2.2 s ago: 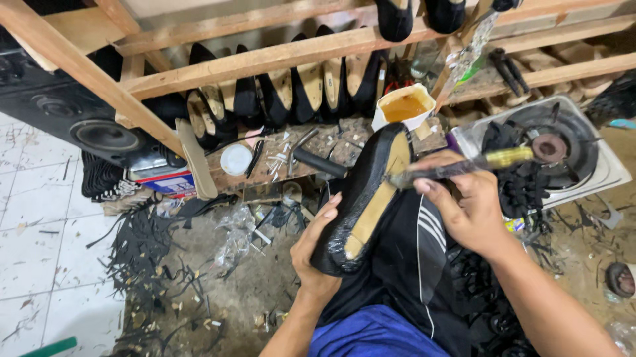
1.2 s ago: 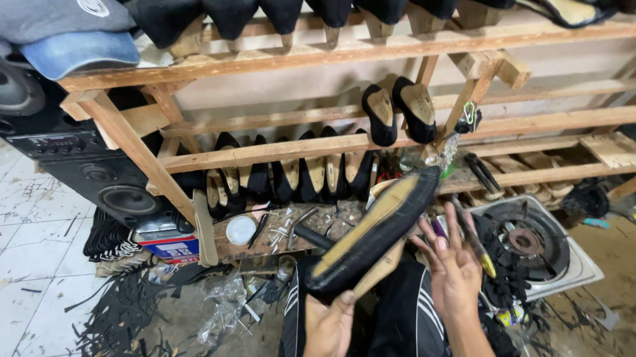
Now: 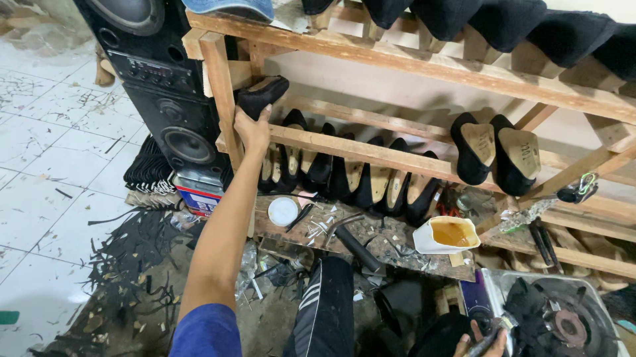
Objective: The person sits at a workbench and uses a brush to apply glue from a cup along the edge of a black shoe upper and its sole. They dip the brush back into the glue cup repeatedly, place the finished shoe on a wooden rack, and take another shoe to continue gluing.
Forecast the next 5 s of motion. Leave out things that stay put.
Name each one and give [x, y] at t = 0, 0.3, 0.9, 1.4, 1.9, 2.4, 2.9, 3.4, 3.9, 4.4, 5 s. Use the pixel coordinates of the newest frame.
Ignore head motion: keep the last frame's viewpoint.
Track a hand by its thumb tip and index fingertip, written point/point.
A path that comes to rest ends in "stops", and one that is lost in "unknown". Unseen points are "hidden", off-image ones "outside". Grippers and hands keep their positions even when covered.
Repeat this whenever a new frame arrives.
black shoe on a last: [473, 148] [473, 148] [473, 148] [473, 148] [474, 139] [475, 167] [492, 310] [410, 302] [385, 321] [375, 322] [397, 329]
glue brush with yellow-tipped handle: [487, 339] [481, 339] [478, 341] [464, 335] [460, 337] [480, 338] outside [534, 325] [483, 234] [482, 226] [528, 319]
left hand: [271, 101]/[245, 95] [272, 105]/[243, 94] [276, 114]/[241, 97] [386, 202]/[374, 177] [495, 169]/[472, 140] [443, 165]/[454, 162] [443, 277]/[455, 255] [389, 280]/[424, 280] [373, 294]/[400, 298] [363, 294]/[388, 305] [381, 300]/[410, 312]
right hand: [470, 324]/[516, 324] [468, 324]/[511, 320] [467, 329]/[508, 324] [450, 330]/[485, 319] [448, 332]/[484, 321] [465, 333]/[507, 323] outside [525, 314]/[507, 308] [468, 240]/[477, 242] [465, 238]/[474, 241] [477, 303]/[483, 293]

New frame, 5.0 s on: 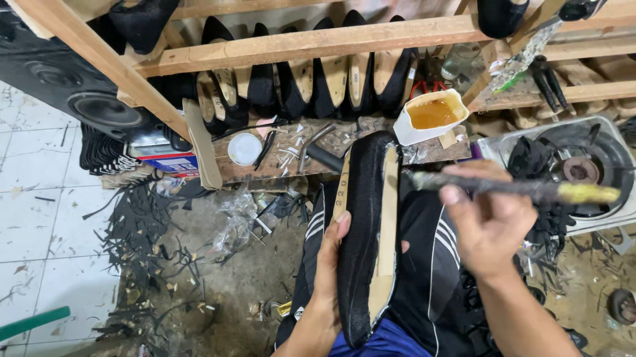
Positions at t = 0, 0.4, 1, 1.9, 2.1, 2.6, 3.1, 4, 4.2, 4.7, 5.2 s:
black shoe on a last: [370, 236] [375, 256] [385, 270] [378, 266] [380, 270] [372, 257] [373, 256] [365, 248] [353, 242] [346, 229] [351, 215]
glue brush with yellow-tipped handle: [509, 187] [490, 242] [507, 264] [491, 299] [495, 297] [484, 333] [486, 340] [430, 344] [464, 334] [450, 98] [462, 109]
left hand: [341, 215]/[381, 216] [349, 240]/[370, 213] [356, 251]/[375, 216] [348, 251]/[367, 211] [349, 254]/[367, 211] [339, 243]/[367, 218] [340, 238]/[373, 222] [329, 230]/[383, 225] [319, 225]/[364, 213] [314, 227]/[320, 191] [318, 216]/[326, 176]
right hand: [448, 186]/[454, 172] [427, 217]/[438, 202] [436, 229]/[450, 217] [427, 261]/[438, 251] [431, 256]/[438, 247] [418, 288]/[427, 277] [423, 285]/[429, 275] [404, 311]/[401, 294] [410, 290]/[415, 277] [439, 113]/[450, 112] [447, 125]/[458, 120]

